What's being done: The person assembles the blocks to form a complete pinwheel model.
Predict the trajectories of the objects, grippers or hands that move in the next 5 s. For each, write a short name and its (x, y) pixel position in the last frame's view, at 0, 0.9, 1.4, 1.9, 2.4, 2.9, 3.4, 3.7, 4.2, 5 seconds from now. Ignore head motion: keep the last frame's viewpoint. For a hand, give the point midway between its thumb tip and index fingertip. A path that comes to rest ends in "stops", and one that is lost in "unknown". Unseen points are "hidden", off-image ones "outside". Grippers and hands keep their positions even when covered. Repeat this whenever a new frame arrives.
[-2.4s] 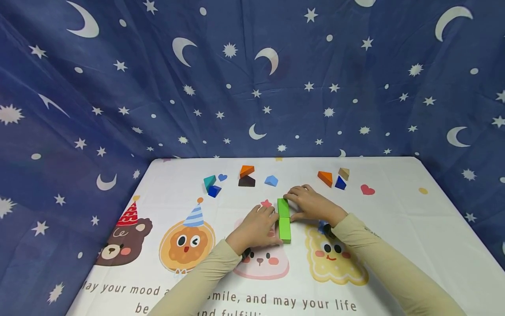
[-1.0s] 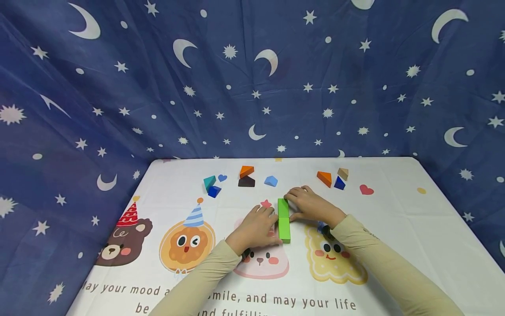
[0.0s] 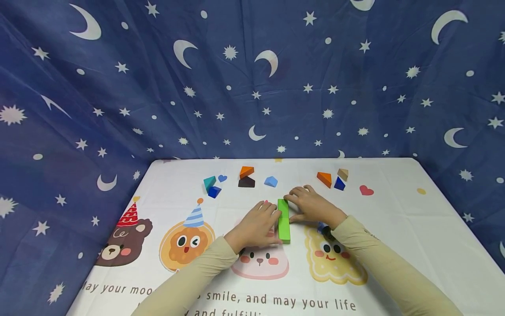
dark blue block: (339, 184) (339, 184) (339, 184) (339, 184) (339, 184) (339, 184) (338, 185) (337, 187) (335, 192) (298, 195)
right hand: (286, 210) (285, 210) (285, 210) (292, 206) (324, 193) (338, 185) (339, 185) (338, 187) (335, 193) (298, 195)

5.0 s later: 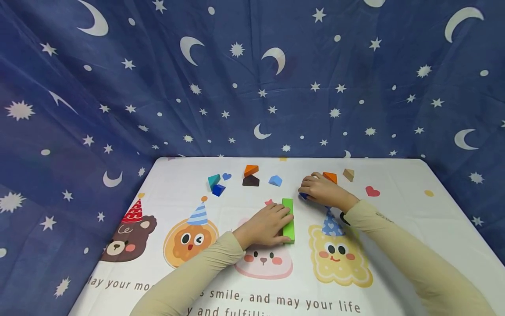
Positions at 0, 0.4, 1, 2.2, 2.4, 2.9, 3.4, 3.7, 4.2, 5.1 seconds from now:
dark blue block: (304, 195) (293, 192) (294, 191) (286, 194) stops
right hand: (303, 195) (291, 191) (299, 189) (289, 194) (287, 192) (284, 193) (284, 195) (284, 195) (284, 195) (324, 181)

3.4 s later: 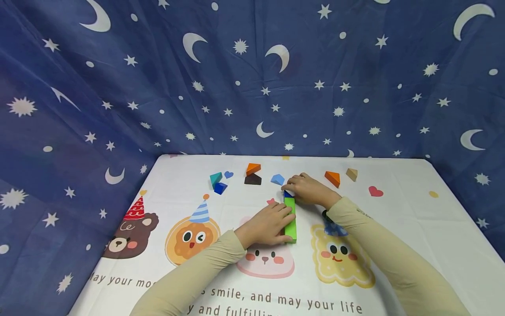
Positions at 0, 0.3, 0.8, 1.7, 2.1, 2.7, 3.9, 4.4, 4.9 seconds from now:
orange block: (333, 178) (333, 178) (333, 178) (333, 178) (333, 179) (327, 182) (305, 189) (294, 191) (293, 190)
right hand: (286, 194) (286, 194) (287, 194) (326, 180) (334, 180) (328, 182) (304, 183) (292, 186) (294, 185)

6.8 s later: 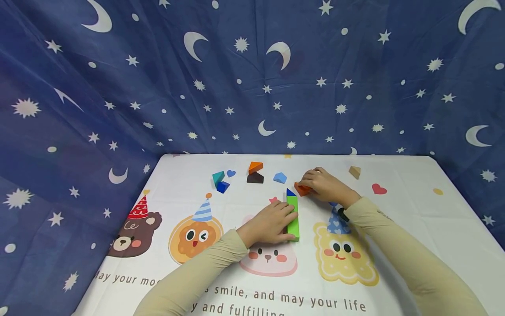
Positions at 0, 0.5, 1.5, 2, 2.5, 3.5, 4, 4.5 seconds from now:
light blue block: (280, 177) (280, 177) (280, 177) (280, 177) (280, 177) (280, 177) (282, 178) (300, 180)
right hand: (303, 188) (300, 188) (295, 192) (295, 192) (295, 192) (289, 174) (287, 179) (302, 179)

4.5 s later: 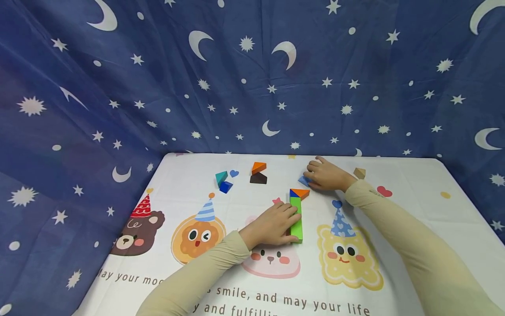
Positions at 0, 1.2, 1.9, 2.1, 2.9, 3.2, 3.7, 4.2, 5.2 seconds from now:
light blue block: (304, 181) (299, 183) (298, 186) (298, 186) (298, 186) stops
dark brown block: (258, 178) (258, 178) (258, 178) (258, 178) (258, 178) (258, 178) (258, 178) (258, 178) (289, 174)
right hand: (306, 180) (304, 181) (297, 183) (297, 183) (297, 183) (297, 180) (282, 168) (262, 176) (291, 172)

